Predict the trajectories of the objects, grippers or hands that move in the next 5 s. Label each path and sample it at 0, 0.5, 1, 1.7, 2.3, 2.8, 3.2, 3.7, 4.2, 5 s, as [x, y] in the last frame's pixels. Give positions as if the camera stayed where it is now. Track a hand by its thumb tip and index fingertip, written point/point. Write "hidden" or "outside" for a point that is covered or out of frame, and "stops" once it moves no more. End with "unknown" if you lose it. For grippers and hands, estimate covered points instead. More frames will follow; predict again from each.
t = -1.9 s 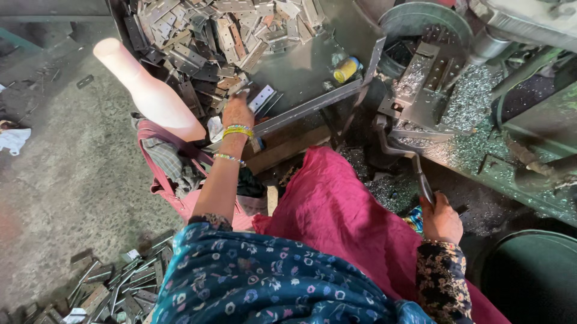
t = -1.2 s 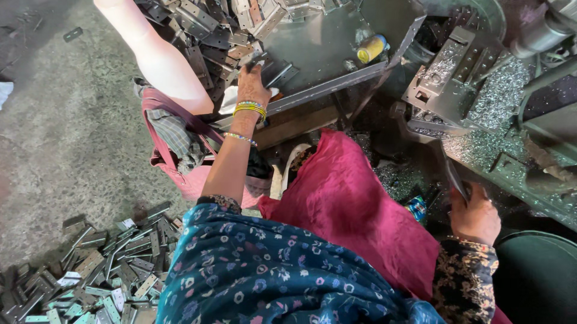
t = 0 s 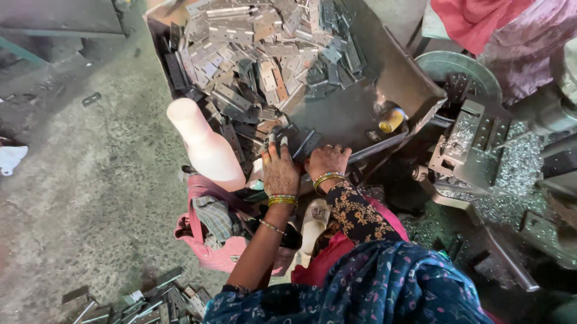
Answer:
bent metal lever handle: [477, 218] [477, 218] [477, 218] [477, 218] [477, 218] [477, 218] [477, 218] [469, 200] [464, 214] [456, 224]
small orange packet: [307, 162] [318, 160] [357, 181] [424, 271] [419, 265] [384, 183] [334, 166] [333, 174] stops
steel hinge: [305, 144] [305, 144] [305, 144] [305, 144] [305, 144] [305, 144] [305, 144] [314, 134] [335, 126] [478, 154]
left hand: [297, 162]/[282, 141] [294, 161]/[289, 147] [305, 165]/[301, 151] [315, 168]/[310, 153] [312, 165]/[306, 151] [324, 162]/[314, 147] [306, 159]/[307, 145] [317, 151]/[305, 137] [342, 141]/[342, 126] [492, 181]/[484, 173]
right hand: [307, 163]/[319, 156] [326, 160]/[332, 155] [374, 174]/[375, 172] [433, 271]/[434, 263] [433, 279]/[432, 255] [392, 184]/[395, 176] [340, 163]/[338, 156] [480, 222]/[492, 213] [530, 271]/[538, 258] [509, 270]/[514, 262]

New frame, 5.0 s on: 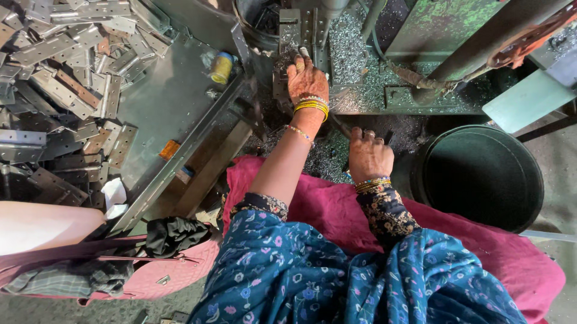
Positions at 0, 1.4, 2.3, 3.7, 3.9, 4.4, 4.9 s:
bent metal lever handle: [337, 123] [326, 127] [323, 125] [321, 133] [322, 131] [323, 135] [326, 136]
steel hinge: [308, 52] [306, 37] [325, 50] [302, 53] [301, 45] [301, 38] [304, 36]
left hand: [318, 74]/[311, 69] [308, 57]/[305, 48] [325, 70]/[328, 56] [307, 75]/[300, 67] [303, 61]/[299, 51] [305, 58]/[300, 48] [308, 57]/[303, 52]
right hand: [358, 145]/[360, 136] [354, 151]/[358, 150] [355, 157]/[356, 144] [347, 163]/[350, 156] [350, 158]/[354, 153] [346, 159]/[353, 155] [345, 165]/[352, 154]

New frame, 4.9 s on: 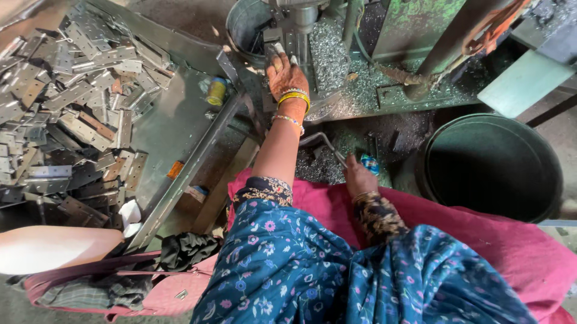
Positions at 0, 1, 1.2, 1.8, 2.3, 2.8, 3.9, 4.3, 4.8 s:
bent metal lever handle: [328, 142] [332, 128] [333, 126] [333, 131] [330, 134] stops
steel hinge: hidden hidden [130, 150] [146, 149] [160, 138] [295, 82] [292, 60] [291, 55] [291, 51]
left hand: [295, 69]/[290, 65] [144, 144]/[143, 146] [135, 160]/[132, 159] [164, 154]/[138, 149] [160, 142]/[143, 136] [312, 98]/[297, 84] [293, 80]/[290, 72] [292, 76]/[290, 64] [293, 69]/[290, 60]
right hand: [344, 166]/[351, 155] [351, 155]/[362, 144] [351, 154]/[364, 147] [349, 157]/[361, 150] [346, 159]/[355, 154] [345, 159]/[353, 151] [342, 160]/[352, 152] stops

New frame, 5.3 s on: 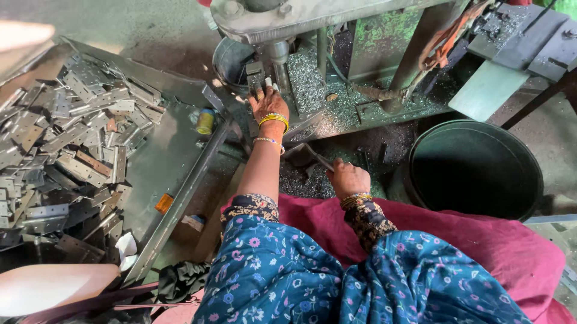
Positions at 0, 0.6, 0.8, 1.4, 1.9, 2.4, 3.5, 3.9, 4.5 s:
bent metal lever handle: [312, 151] [313, 153] [314, 153] [313, 150] [316, 152] [315, 151] [315, 157] [323, 147] [310, 136]
steel hinge: [272, 81] [279, 103] [289, 110] [278, 102] [280, 99] [276, 89] [270, 75] hidden hidden
left hand: [277, 96]/[274, 86] [293, 135]/[280, 116] [285, 129]/[285, 114] [284, 118]/[278, 111] [285, 115]/[276, 104] [281, 103]/[275, 96] [279, 96]/[272, 91] [249, 132]/[247, 123] [141, 130]/[134, 124]
right hand: [329, 174]/[340, 169] [328, 173]/[338, 166] [326, 174]/[337, 167] [325, 171]/[336, 162] [329, 173]/[341, 168] [329, 176]/[341, 171] [329, 183]/[339, 179] [342, 164]/[351, 155] [341, 142]/[343, 141]

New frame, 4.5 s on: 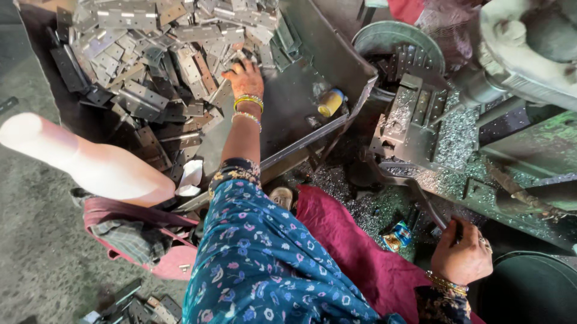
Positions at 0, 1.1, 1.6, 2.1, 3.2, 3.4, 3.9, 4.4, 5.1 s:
bent metal lever handle: [419, 193] [419, 208] [396, 208] [401, 207] [403, 203] [397, 208] [395, 207] [406, 203] [404, 202]
steel hinge: [236, 61] [421, 142] [415, 126] [415, 126] [420, 115] [420, 115] [423, 106] [413, 158] [414, 128]
left hand: [253, 71]/[250, 60] [417, 172]/[425, 156] [417, 156]/[409, 138] [413, 151]/[407, 134] [412, 134]/[410, 120] [412, 139]/[412, 122] [414, 126]/[412, 113] [407, 165]/[412, 156] [417, 154]/[406, 133]
right hand: [453, 224]/[454, 224] [433, 235]/[446, 233] [397, 245]/[408, 246] [403, 241]/[416, 242] [405, 237]/[419, 243] [396, 237]/[409, 241] [391, 240]/[403, 246] [408, 232]/[421, 230] [405, 229]/[418, 237]

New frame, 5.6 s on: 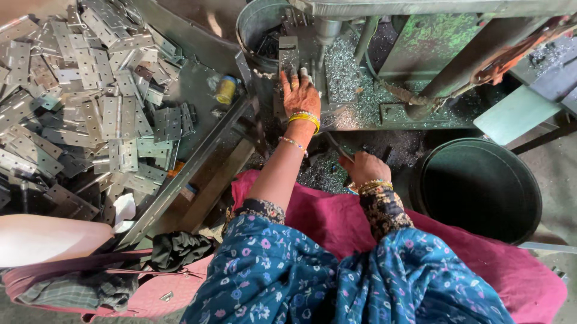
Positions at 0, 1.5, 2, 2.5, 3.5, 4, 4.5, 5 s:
steel hinge: hidden [175, 121] [187, 116] [269, 103] [292, 80] [307, 78] [309, 70] [309, 59]
left hand: [314, 91]/[307, 79] [248, 111]/[247, 101] [177, 121]/[179, 122] [248, 99]/[248, 92] [299, 103]/[302, 88] [321, 101]/[305, 88] [316, 94]/[307, 82] [312, 84]/[306, 75]

